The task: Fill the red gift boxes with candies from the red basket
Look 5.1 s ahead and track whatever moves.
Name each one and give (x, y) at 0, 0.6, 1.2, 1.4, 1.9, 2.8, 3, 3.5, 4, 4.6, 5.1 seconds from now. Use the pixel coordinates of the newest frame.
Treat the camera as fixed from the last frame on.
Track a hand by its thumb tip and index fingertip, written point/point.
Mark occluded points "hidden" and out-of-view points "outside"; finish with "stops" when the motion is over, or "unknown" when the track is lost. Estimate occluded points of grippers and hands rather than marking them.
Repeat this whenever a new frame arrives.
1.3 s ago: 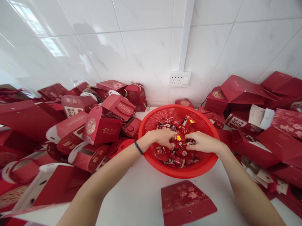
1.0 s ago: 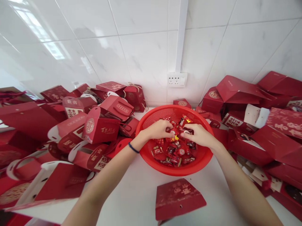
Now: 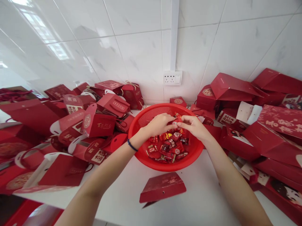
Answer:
bunch of red candy packets: (178, 122) (186, 123) (186, 119) (186, 119) (180, 117) (180, 120) (180, 119) (181, 118) (181, 118) (186, 116) (188, 115)
left hand: (176, 125)/(171, 127) (166, 140)/(168, 129) (169, 117)/(171, 115) (171, 116)/(171, 111) (172, 119)/(174, 114) (169, 151)/(164, 148) (176, 153)/(177, 144) (175, 136)/(176, 133) (172, 126)/(173, 123) (166, 119)/(168, 120) (163, 129)/(166, 124)
right hand: (175, 123)/(179, 127) (180, 115)/(185, 122) (182, 114)/(183, 118) (182, 114)/(183, 116) (183, 113)/(187, 117) (182, 114)/(182, 114) (182, 113)/(184, 116) (183, 113)/(185, 114) (183, 113)/(185, 115) (189, 110)/(191, 110) (189, 109)/(190, 110)

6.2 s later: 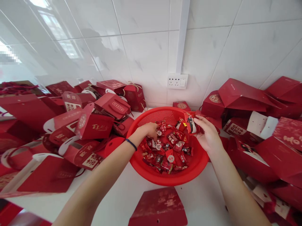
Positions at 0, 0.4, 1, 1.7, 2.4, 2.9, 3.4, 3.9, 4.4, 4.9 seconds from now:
left hand: (155, 142)/(159, 131) (164, 142)/(168, 137) (149, 137)/(153, 135) (161, 128)/(159, 132) (162, 152)/(160, 144) (157, 157)/(154, 151) (159, 137)/(158, 138) (169, 125)/(166, 131) (152, 149)/(157, 144) (166, 130)/(166, 137)
right hand: (192, 119)/(194, 117) (192, 119)/(193, 117) (191, 119)/(193, 117) (191, 120)/(194, 117) (190, 119)/(193, 117) (190, 120)/(193, 117) (190, 120)/(192, 117) (189, 119)/(191, 117) (188, 122)/(190, 117) (187, 124)/(190, 120)

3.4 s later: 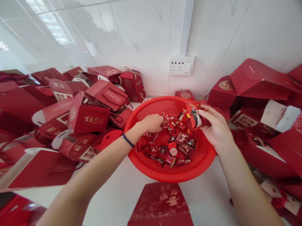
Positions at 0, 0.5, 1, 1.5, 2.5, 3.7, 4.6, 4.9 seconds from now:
red floral gift box: (161, 206) (161, 206) (161, 206) (161, 206) (161, 206) (161, 206) (161, 206) (166, 202)
bunch of red candy packets: (195, 115) (194, 116) (191, 115) (193, 115) (185, 128) (192, 131) outside outside
left hand: (160, 129)/(160, 130) (172, 117)/(167, 122) (153, 142)/(158, 136) (169, 122)/(168, 130) (182, 136)/(177, 127) (168, 123)/(173, 127) outside (156, 211)/(161, 195)
right hand: (197, 110)/(199, 107) (196, 110)/(198, 107) (194, 113)/(196, 107) (194, 115)/(196, 110) (198, 126)/(196, 121) (195, 121)/(195, 121) unknown

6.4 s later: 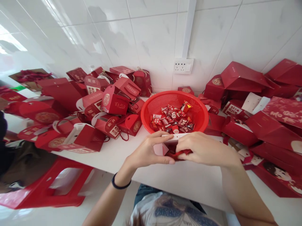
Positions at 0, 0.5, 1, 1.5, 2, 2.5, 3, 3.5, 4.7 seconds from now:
red floral gift box: (174, 148) (175, 148) (174, 149) (174, 149) (177, 148) (175, 153) (174, 153) (142, 118) hidden
left hand: (175, 165)/(177, 138) (176, 163)/(178, 139) (175, 162)/(178, 138) (175, 160)/(177, 137) (169, 151)/(172, 131) (169, 151)/(172, 146) (166, 149)/(170, 145) (119, 102)/(119, 101) unknown
right hand: (178, 154)/(179, 161) (178, 136)/(189, 141) (178, 132)/(183, 140) (180, 149)/(175, 151) (189, 156)/(182, 130) (181, 149)/(184, 152) (179, 147)/(187, 154) (194, 127)/(188, 126) (177, 132)/(174, 137)

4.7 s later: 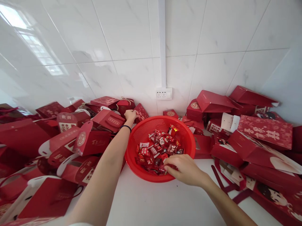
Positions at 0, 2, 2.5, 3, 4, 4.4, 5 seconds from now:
red and cream gift box with cartoon couple: (262, 153) hidden (185, 191) (190, 196) (173, 220) (173, 220) (164, 193)

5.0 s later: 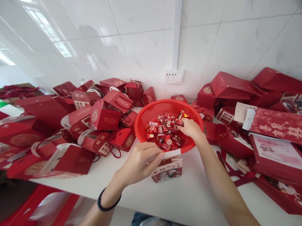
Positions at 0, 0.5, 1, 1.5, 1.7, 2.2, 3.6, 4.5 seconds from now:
right hand: (178, 126)/(179, 125) (177, 125)/(178, 125) (178, 121)/(177, 120) (176, 124)/(175, 124) stops

